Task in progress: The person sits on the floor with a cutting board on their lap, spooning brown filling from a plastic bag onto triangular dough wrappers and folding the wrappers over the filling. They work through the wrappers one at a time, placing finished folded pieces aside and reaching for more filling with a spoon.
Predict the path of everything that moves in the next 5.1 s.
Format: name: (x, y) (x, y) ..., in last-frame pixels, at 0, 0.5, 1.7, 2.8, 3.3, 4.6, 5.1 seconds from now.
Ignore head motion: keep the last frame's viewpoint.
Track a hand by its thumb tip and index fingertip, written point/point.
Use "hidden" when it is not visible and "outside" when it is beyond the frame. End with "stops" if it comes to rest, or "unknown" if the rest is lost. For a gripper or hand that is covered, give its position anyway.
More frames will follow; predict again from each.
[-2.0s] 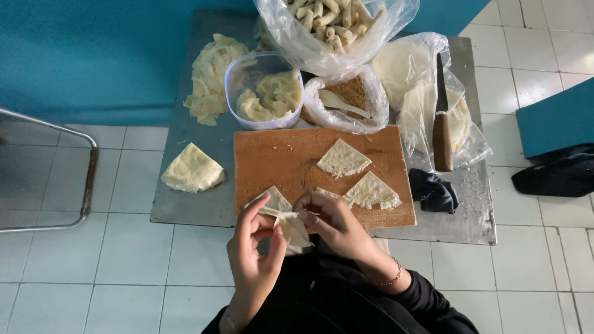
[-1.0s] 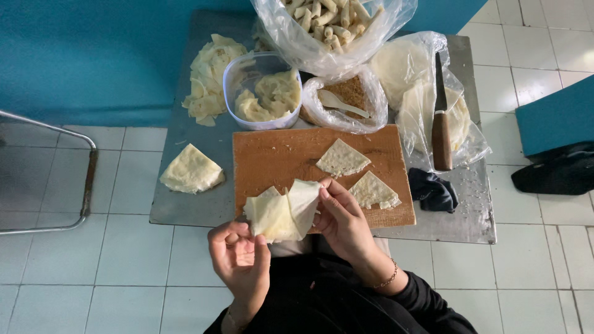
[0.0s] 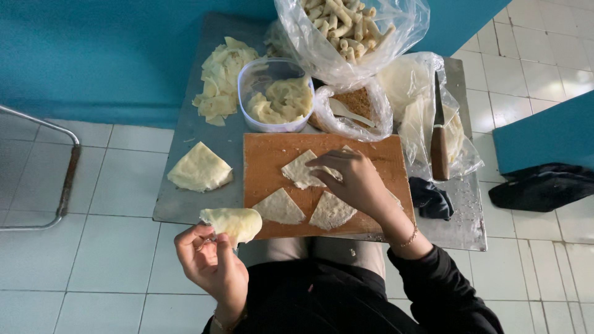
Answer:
thin stack of dough wrappers: (232, 224) (227, 224) (216, 165) stops
left hand: (223, 236)/(205, 230) (215, 238)/(199, 233) (256, 188)/(245, 181) (312, 195)/(307, 177) (329, 201)/(328, 179) (323, 198)/(324, 175) (322, 196)/(323, 175)
right hand: (314, 174)/(308, 165) (283, 169)/(284, 164) (419, 119)/(415, 115) (334, 104)/(326, 90) (344, 163)/(334, 137) (342, 165)/(327, 138) (338, 167)/(323, 147)

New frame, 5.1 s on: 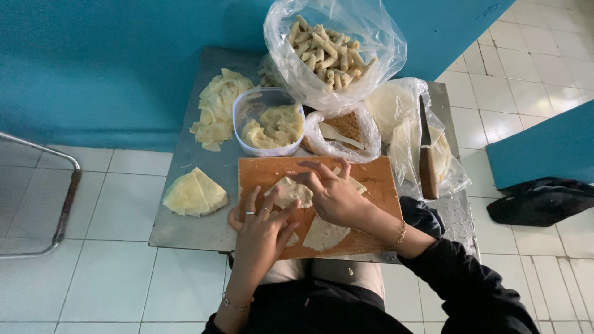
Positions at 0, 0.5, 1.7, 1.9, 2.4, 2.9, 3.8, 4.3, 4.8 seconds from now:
left hand: (297, 224)/(297, 203) (299, 226)/(299, 204) (303, 230)/(304, 209) (303, 231)/(303, 210) (298, 230)/(300, 208) (343, 231)/(340, 205) (344, 214)/(342, 192) stops
right hand: (313, 194)/(296, 175) (310, 198)/(291, 181) (318, 154)/(311, 138) (316, 148)/(302, 130) (316, 149)/(309, 125) (374, 174)/(373, 157) (365, 194)/(350, 171) (369, 185)/(351, 166) (368, 185)/(352, 161)

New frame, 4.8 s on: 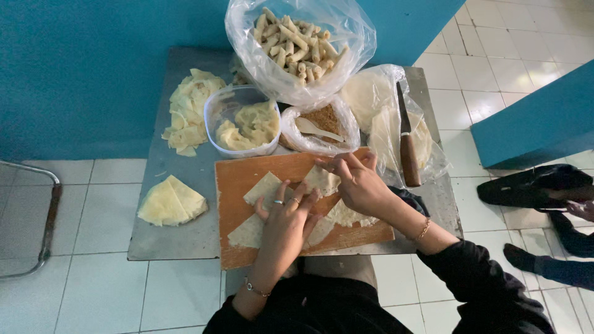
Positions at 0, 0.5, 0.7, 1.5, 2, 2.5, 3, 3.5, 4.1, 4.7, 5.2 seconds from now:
left hand: (319, 216)/(316, 192) (320, 215)/(318, 192) (317, 217)/(317, 195) (317, 217)/(318, 195) (320, 219)/(320, 198) (314, 232)/(313, 218) (289, 265)/(288, 254) (295, 260)/(294, 248) (307, 257)/(308, 244) stops
right hand: (344, 183)/(325, 160) (352, 183)/(330, 167) (334, 195)/(319, 170) (348, 187)/(331, 172) (345, 196)/(322, 173) (341, 187)/(319, 173) (286, 153)/(262, 135) (297, 159)/(286, 138) (330, 239)/(321, 218) (323, 246)/(305, 237) (326, 244)/(310, 234)

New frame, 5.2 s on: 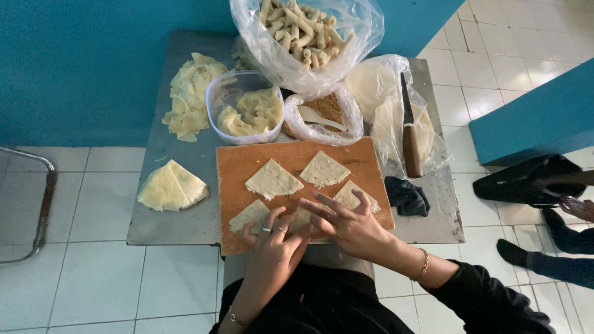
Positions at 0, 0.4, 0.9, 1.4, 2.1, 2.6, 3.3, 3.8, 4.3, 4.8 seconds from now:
left hand: (307, 241)/(309, 227) (308, 239)/(311, 227) (308, 241)/(309, 229) (306, 239)/(309, 226) (306, 238)/(305, 227) (291, 252)/(289, 241) (266, 251)/(263, 243) (263, 248)/(261, 241) stops
right hand: (328, 229)/(313, 218) (335, 228)/(318, 213) (326, 223)/(314, 211) (338, 221)/(323, 209) (331, 229)/(314, 213) (287, 133)/(269, 115) (305, 144)/(293, 108) (292, 158)/(269, 144) (295, 217)/(269, 198) (283, 237)/(262, 227)

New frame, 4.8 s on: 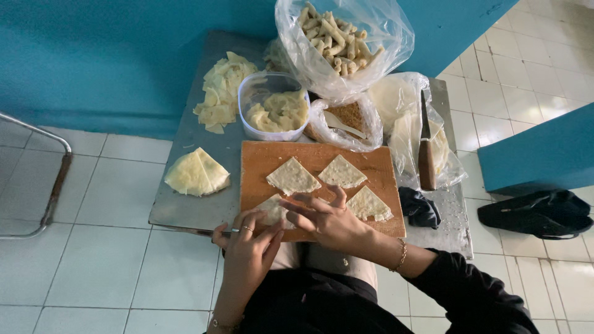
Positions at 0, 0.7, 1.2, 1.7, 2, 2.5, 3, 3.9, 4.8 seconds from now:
left hand: (281, 235)/(282, 223) (276, 238)/(276, 227) (273, 236)/(275, 222) (274, 235)/(274, 223) (273, 235)/(275, 221) (272, 236)/(273, 223) (271, 236)/(275, 221) (379, 228)/(377, 204) (375, 222)/(371, 203)
right hand: (302, 226)/(284, 213) (293, 226)/(275, 215) (305, 219)/(289, 208) (304, 218)/(283, 196) (302, 215)/(279, 199) (290, 226)/(271, 215) (298, 216)/(282, 204) (400, 213)/(393, 182) (327, 126)/(312, 111)

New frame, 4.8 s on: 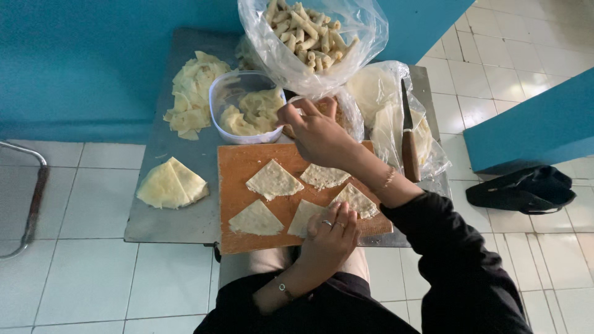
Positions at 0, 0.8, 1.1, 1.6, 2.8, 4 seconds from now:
left hand: (357, 229)/(351, 210) (356, 225)/(352, 204) (358, 227)/(354, 206) (357, 229)/(353, 206) (357, 228)/(355, 205) (299, 233)/(295, 227)
right hand: (299, 133)/(281, 118) (375, 191)/(350, 171) (374, 212)/(355, 192) (364, 214)/(355, 189) (379, 208)/(365, 195) (345, 135)/(349, 127)

